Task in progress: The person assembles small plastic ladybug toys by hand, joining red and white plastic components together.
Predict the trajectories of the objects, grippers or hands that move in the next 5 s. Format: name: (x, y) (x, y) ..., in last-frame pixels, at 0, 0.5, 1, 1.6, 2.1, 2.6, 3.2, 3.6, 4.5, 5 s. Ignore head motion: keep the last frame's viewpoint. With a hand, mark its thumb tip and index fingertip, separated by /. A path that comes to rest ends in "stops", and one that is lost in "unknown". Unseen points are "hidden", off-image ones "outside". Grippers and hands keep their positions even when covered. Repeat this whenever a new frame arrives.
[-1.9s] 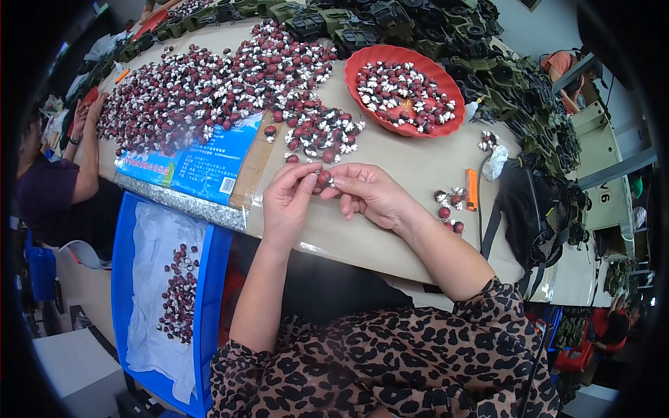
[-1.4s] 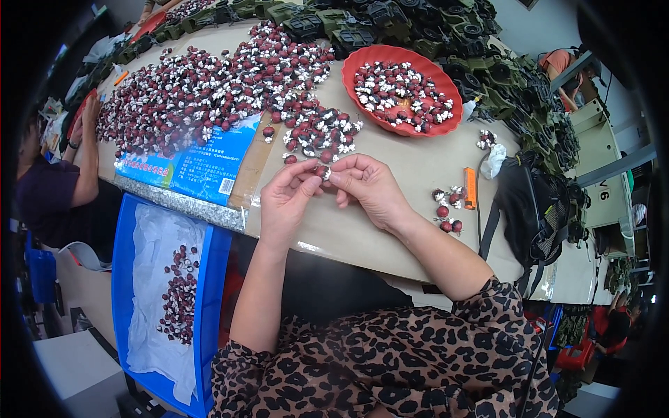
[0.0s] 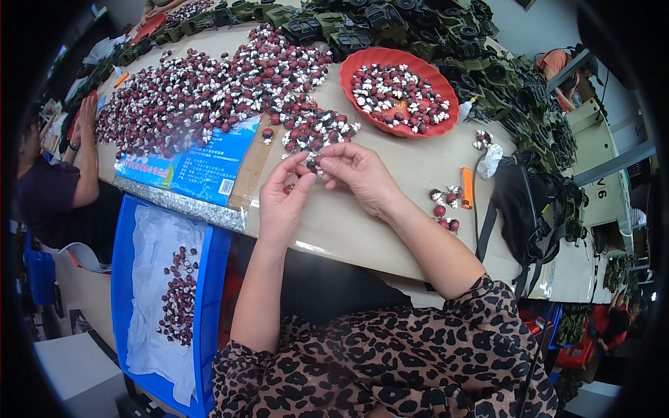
red and white ladybug toy: (290, 189) (291, 190) (289, 190) (289, 190) (289, 189) (275, 190) (281, 187) hidden hidden hidden
red and white ladybug toy: (314, 164) (321, 170) (319, 171) (317, 172) (321, 173) (276, 175) hidden hidden hidden hidden
left hand: (307, 173)/(308, 158) (315, 180)/(316, 163) (314, 180)/(315, 164) (313, 180)/(315, 165) (314, 179)/(316, 164) (271, 166)/(275, 163) (306, 174)/(306, 160) (313, 177)/(313, 162) (310, 175)/(315, 168) (312, 177)/(318, 166)
right hand: (327, 159)/(325, 154) (332, 160)/(321, 163) (332, 171)/(323, 163) (329, 173)/(322, 165) (334, 166)/(320, 174) (331, 162)/(332, 152) (330, 166)/(325, 159) (331, 169)/(323, 165) stops

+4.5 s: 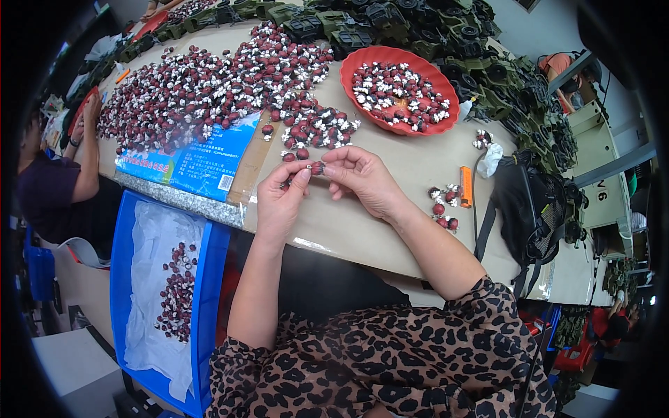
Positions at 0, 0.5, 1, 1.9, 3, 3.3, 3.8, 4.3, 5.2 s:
red and white ladybug toy: (316, 168) (320, 173) (319, 178) (310, 184) hidden hidden hidden hidden hidden
red and white ladybug toy: hidden hidden hidden hidden (317, 174) (317, 171) (317, 172) (320, 179) (342, 171)
right hand: (331, 166)/(325, 164) (335, 165)/(320, 167) (330, 175)/(323, 173) (327, 178)/(324, 174) (326, 174)/(318, 168) (327, 174)/(322, 166) (327, 177)/(323, 169) (324, 186)/(323, 175) (354, 184)/(347, 174)

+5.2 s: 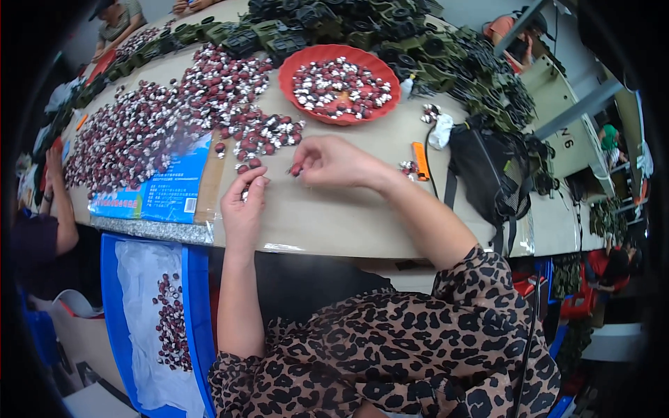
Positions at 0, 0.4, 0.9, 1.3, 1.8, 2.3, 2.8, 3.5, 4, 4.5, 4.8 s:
red and white ladybug toy: (296, 169) (392, 164) hidden hidden hidden hidden hidden hidden hidden hidden hidden
small bunch of ladybug toys: (411, 170) (411, 170) (383, 167) (375, 149) stops
red and white ladybug toy: hidden hidden hidden hidden (268, 168) (275, 174) (271, 180) (272, 187) (274, 188) (279, 179) (275, 179)
left hand: (263, 180)/(266, 171) (263, 177)/(268, 170) (260, 175)/(265, 167) (207, 179)/(219, 164) (243, 172)/(248, 164) (271, 180)/(271, 169) (262, 176)/(265, 168) (268, 177)/(268, 168) stops
right hand: (309, 179)/(301, 171) (402, 174)/(399, 160) (374, 169)/(377, 157) (324, 161)/(326, 144) (273, 175)/(270, 165) (288, 159)/(282, 170) (287, 172)/(283, 177) (279, 192)/(279, 191) (280, 195)/(277, 193) (283, 187)/(288, 179) (282, 187)/(287, 182)

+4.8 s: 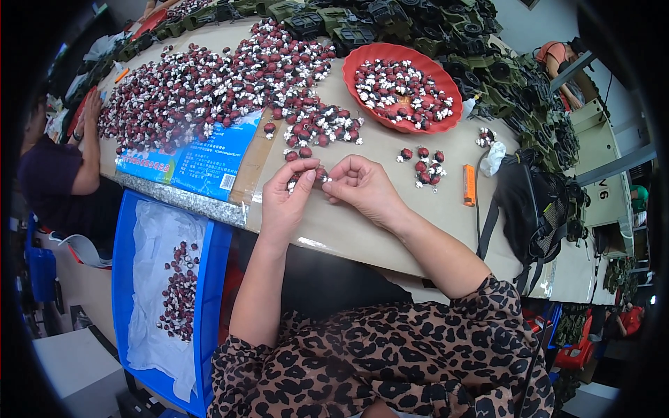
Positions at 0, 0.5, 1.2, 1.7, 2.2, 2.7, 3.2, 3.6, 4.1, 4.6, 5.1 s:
red and white ladybug toy: (322, 175) (304, 176) hidden hidden hidden hidden hidden hidden hidden hidden hidden
red and white ladybug toy: hidden hidden (328, 157) (325, 173) (326, 173) (326, 172) (327, 171) (329, 173) (324, 170) stops
left hand: (313, 174)/(318, 164) (303, 166)/(308, 154) (315, 172)/(317, 159) (318, 176)/(319, 164) (319, 177)/(320, 165) (316, 176)/(319, 163) (321, 177)/(323, 164) (323, 178)/(327, 166) (319, 176)/(321, 164) stops
right hand: (328, 185)/(334, 181) (326, 188)/(328, 178) (337, 161)/(333, 156) (333, 179)/(327, 169) (332, 181)/(330, 168) (337, 172)/(325, 165) (340, 172)/(322, 171) (339, 171)/(319, 169) (333, 172)/(322, 169) stops

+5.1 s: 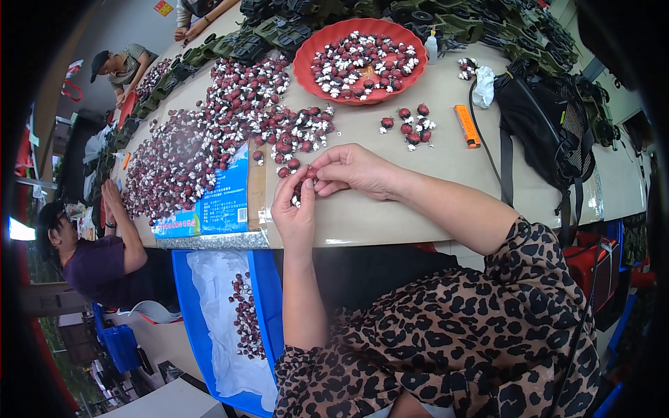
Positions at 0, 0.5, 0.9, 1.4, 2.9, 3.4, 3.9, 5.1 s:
red and white ladybug toy: (311, 173) (312, 175) (315, 176) (227, 236) hidden hidden hidden hidden
left hand: (311, 181)/(308, 169) (311, 181)/(310, 172) (315, 180)/(313, 172) (213, 243)/(214, 226) (311, 174)/(307, 156) (310, 177)/(310, 162) stops
right hand: (318, 172)/(313, 175) (320, 171)/(315, 179) (321, 170)/(317, 178) (318, 174)/(315, 177) (324, 176)/(315, 158) (323, 181)/(315, 164) (327, 184)/(318, 166) (323, 169)/(314, 170)

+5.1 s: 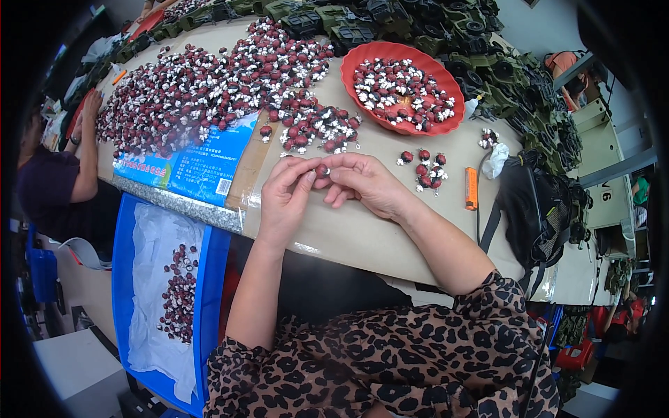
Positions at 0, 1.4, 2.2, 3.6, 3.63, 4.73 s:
red and white ladybug toy: hidden hidden hidden (329, 165) (326, 168) (323, 178)
right hand: (334, 173)/(322, 169) (325, 182)/(329, 173) (324, 183)/(326, 174) (335, 175)/(333, 157) (334, 178)/(332, 158) (320, 194)/(331, 175)

